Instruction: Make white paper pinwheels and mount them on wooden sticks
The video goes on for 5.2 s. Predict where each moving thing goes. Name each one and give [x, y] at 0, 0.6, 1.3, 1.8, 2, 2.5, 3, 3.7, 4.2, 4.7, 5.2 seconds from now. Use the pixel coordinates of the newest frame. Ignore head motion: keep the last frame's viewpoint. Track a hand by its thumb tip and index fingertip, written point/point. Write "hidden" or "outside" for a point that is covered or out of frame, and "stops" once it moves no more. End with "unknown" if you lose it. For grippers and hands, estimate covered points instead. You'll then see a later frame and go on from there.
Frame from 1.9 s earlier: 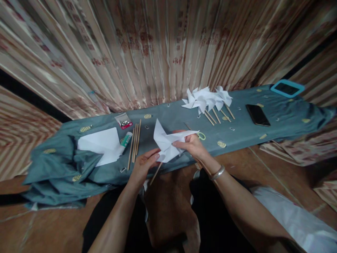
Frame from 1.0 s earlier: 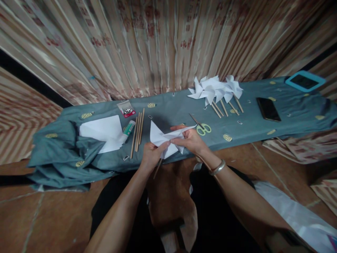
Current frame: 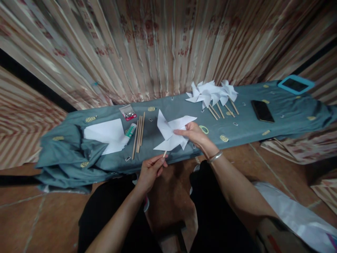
white paper pinwheel on a wooden stick: [174, 134] [160, 141] [162, 143] [162, 143] [162, 142] [162, 143] [161, 142] [162, 142] [162, 141] [153, 118] [154, 101]
left hand: [167, 157]/[168, 156] [162, 167]/[164, 164] [166, 167]/[167, 165] [169, 166]/[173, 165] [169, 165]/[174, 165] [170, 164]/[175, 164] [170, 163]/[175, 164] [169, 165]/[173, 163] [169, 165]/[173, 164] [165, 147]/[169, 146] [166, 127]/[169, 128]

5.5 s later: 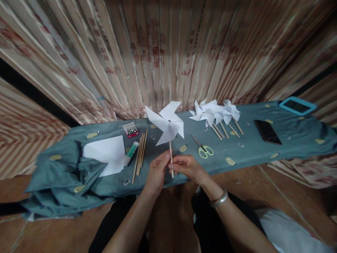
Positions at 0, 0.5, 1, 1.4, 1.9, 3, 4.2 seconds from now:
white paper pinwheel on a wooden stick: [169, 122] [170, 122] [180, 129] [179, 128] [179, 128] [183, 130] [175, 127]
left hand: [173, 154]/[174, 152] [175, 156]/[171, 153] [181, 163]/[176, 159] [181, 163]/[176, 158] [182, 162]/[177, 158] [183, 164]/[179, 160] [179, 161]/[175, 157]
right hand: [168, 166]/[169, 169] [172, 161]/[173, 165] [197, 138]/[197, 135] [192, 141]/[194, 139] [187, 144]/[188, 145] [205, 134]/[204, 132] [196, 141]/[193, 144]

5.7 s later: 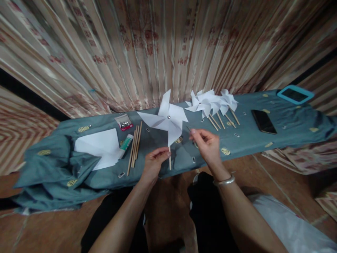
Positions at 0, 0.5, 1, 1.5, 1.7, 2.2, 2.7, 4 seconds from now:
white paper pinwheel on a wooden stick: [168, 118] [175, 121] [171, 119] [170, 119] [170, 118] [169, 118] [169, 119] [176, 122]
right hand: [191, 131]/[189, 137] [196, 125]/[195, 122] [191, 128]/[191, 129] [187, 132]/[187, 136] [185, 133]/[185, 137] [181, 135]/[181, 140] [176, 138]/[176, 143] [197, 126]/[197, 125]

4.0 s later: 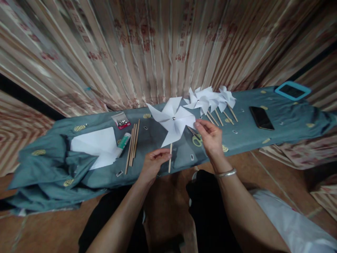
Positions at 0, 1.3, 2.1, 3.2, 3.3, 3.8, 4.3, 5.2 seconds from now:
white paper pinwheel on a wooden stick: [174, 119] [174, 113] [179, 111] [178, 113] [178, 112] [182, 117] stops
left hand: [173, 155]/[170, 152] [178, 148]/[174, 144] [182, 147]/[178, 143] [181, 148]/[177, 144] [181, 148]/[176, 144] [181, 152]/[178, 149] stops
right hand: [195, 123]/[195, 122] [187, 131]/[187, 134] [186, 134]/[187, 138] [180, 137]/[181, 144] [183, 134]/[184, 143] [203, 123]/[200, 128] [192, 128]/[191, 134] [200, 124]/[200, 121]

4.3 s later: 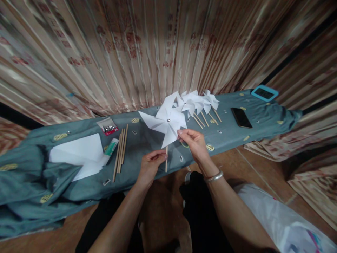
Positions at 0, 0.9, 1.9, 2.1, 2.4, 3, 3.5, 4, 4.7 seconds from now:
left hand: [169, 156]/[166, 152] [169, 156]/[166, 152] [167, 154]/[164, 151] [167, 154]/[164, 150] [166, 153]/[163, 149] [170, 151]/[166, 148] stops
right hand: [178, 131]/[178, 137] [185, 127]/[186, 124] [179, 131]/[179, 134] [178, 132]/[178, 135] [176, 133]/[177, 138] [174, 134]/[175, 140] [172, 135]/[174, 142] stops

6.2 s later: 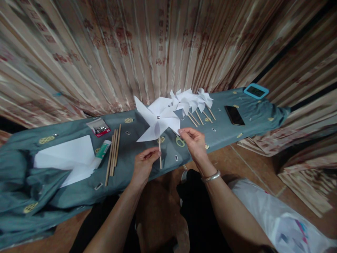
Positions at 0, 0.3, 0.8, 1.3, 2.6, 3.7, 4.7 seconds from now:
white paper pinwheel on a wooden stick: [158, 118] [157, 117] [155, 118] [155, 117] [155, 117] [163, 125] [163, 125]
left hand: [162, 152]/[159, 149] [162, 152]/[159, 148] [161, 152]/[158, 148] [161, 152]/[158, 148] [160, 152]/[157, 149] [162, 160]/[158, 156] [162, 160]/[159, 156]
right hand: [179, 130]/[179, 133] [175, 133]/[176, 136] [169, 137]/[170, 142] [162, 140]/[165, 146] [167, 136]/[168, 145] [184, 125]/[181, 124] [182, 126]/[182, 129]

